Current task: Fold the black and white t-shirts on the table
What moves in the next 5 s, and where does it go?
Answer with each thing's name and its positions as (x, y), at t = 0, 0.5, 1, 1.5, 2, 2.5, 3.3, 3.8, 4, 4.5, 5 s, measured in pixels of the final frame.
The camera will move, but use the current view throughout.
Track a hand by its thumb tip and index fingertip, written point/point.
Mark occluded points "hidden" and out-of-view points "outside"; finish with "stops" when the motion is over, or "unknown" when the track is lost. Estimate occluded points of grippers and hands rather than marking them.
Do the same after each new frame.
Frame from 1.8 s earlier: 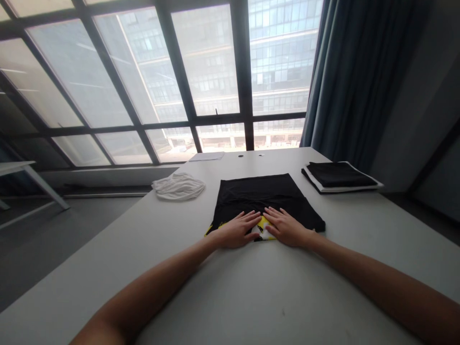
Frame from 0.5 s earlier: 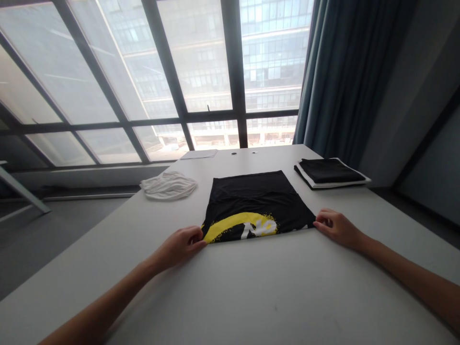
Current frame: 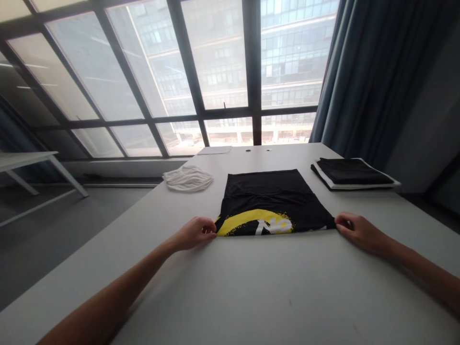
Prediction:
left hand: (216, 235)/(213, 237) (229, 241)/(239, 223) (219, 232)/(234, 224) (215, 237)/(223, 237) (222, 186)/(223, 188) (227, 189)/(226, 192) (267, 210)/(267, 200) (246, 205)/(243, 196) (260, 198)/(260, 189) (269, 198)/(268, 190) (238, 193)/(238, 188)
right hand: (337, 226)/(339, 229) (321, 235)/(308, 218) (332, 223)/(318, 219) (342, 233)/(332, 229) (312, 176)/(311, 176) (300, 181)/(301, 182) (267, 209)/(267, 199) (294, 199)/(294, 190) (277, 195)/(275, 186) (284, 192)/(285, 185) (290, 191)/(291, 185)

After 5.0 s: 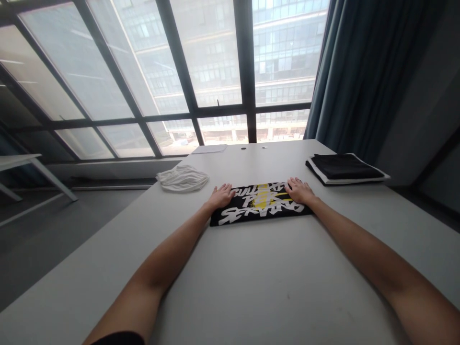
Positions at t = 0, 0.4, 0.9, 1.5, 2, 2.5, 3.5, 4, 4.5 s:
left hand: (234, 192)/(233, 186) (259, 201)/(262, 190) (263, 209)/(266, 197) (265, 209)/(265, 198) (264, 213)/(263, 213) (262, 208)/(260, 213) (262, 210)/(262, 199) (265, 211)/(262, 198) (233, 190)/(229, 185)
right hand: (286, 187)/(286, 182) (266, 198)/(261, 187) (264, 207)/(259, 195) (267, 202)/(262, 196) (270, 201)/(264, 197) (272, 199)/(267, 194) (267, 211)/(261, 198) (268, 212)/(264, 199) (268, 211)/(265, 200)

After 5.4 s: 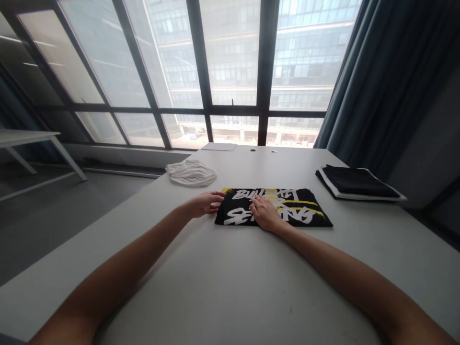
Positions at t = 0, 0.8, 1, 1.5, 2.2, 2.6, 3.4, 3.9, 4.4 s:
black t-shirt with yellow and white print: (272, 207) (274, 205) (278, 205) (293, 204) (300, 203) stops
left hand: (227, 200)/(226, 196) (234, 197)/(230, 185) (247, 183)/(243, 171) (304, 192)/(298, 169) (289, 207)/(290, 196) (297, 221)/(301, 204) (289, 194)/(295, 192) (292, 199)/(289, 191) (314, 236)/(318, 217)
right hand: (251, 205)/(251, 197) (259, 196)/(253, 193) (266, 183)/(261, 183) (288, 175)/(285, 180) (310, 194)/(310, 191) (313, 197)/(312, 191) (310, 183)/(306, 178) (311, 193)/(314, 188) (300, 193)/(299, 186)

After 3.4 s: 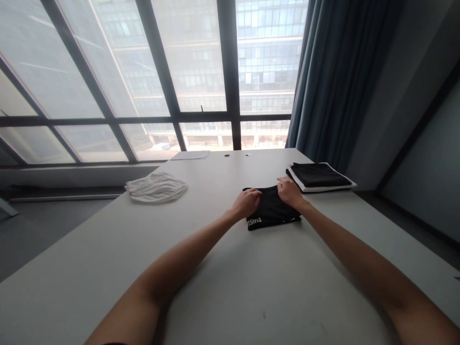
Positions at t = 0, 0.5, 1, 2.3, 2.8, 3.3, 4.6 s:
black t-shirt with yellow and white print: (272, 207) (272, 207) (272, 207) (272, 207) (270, 207) (270, 206) (324, 167)
left hand: (259, 198)/(265, 195) (264, 202)/(261, 194) (284, 236)/(286, 216) (276, 215)/(277, 203) (244, 195)/(243, 189) (257, 206)/(254, 198) (310, 171)/(305, 160)
right hand: (278, 184)/(275, 180) (281, 193)/(284, 188) (272, 195)/(270, 189) (271, 197)/(269, 191) (290, 197)/(290, 193) (286, 203)/(289, 202) (335, 160)/(336, 162)

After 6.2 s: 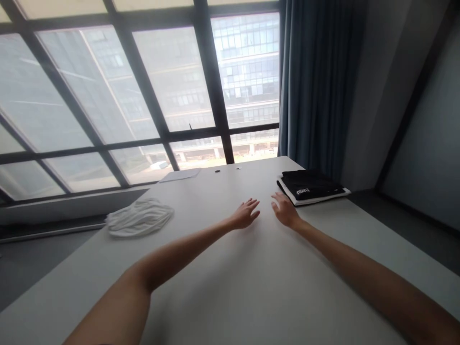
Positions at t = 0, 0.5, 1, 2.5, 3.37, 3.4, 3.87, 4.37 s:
white t-shirt: (139, 218) (139, 218) (139, 218) (236, 226) (244, 235) (244, 235) (243, 236) (243, 241)
left hand: (260, 211)/(261, 202) (231, 237)/(234, 226) (223, 233)/(227, 225) (225, 228)/(225, 219) (225, 232)/(230, 231) (224, 231)/(230, 230) (222, 229)/(223, 226) (217, 226)/(222, 223)
right hand: (273, 202)/(271, 196) (236, 229)/(236, 220) (238, 229)/(238, 221) (252, 211)/(250, 208) (247, 218)/(248, 210) (247, 219)/(249, 210) (246, 219)/(244, 216) (229, 241)/(221, 224)

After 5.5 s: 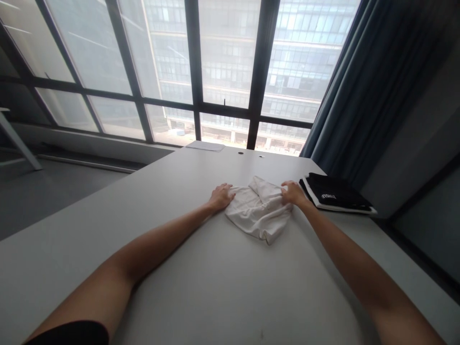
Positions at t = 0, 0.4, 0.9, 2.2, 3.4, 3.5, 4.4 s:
white t-shirt: (259, 209) (256, 214) (253, 207) (251, 188) (254, 218) stops
left hand: (235, 194)/(234, 187) (239, 195)/(235, 195) (220, 183)/(219, 181) (231, 180)/(231, 176) (224, 239)/(221, 240) (235, 222)/(237, 212) unknown
right hand: (282, 188)/(281, 186) (254, 186)/(247, 182) (278, 175)/(276, 174) (274, 187)/(272, 181) (292, 253)/(294, 254) (283, 227)/(282, 224) (357, 240)/(353, 234)

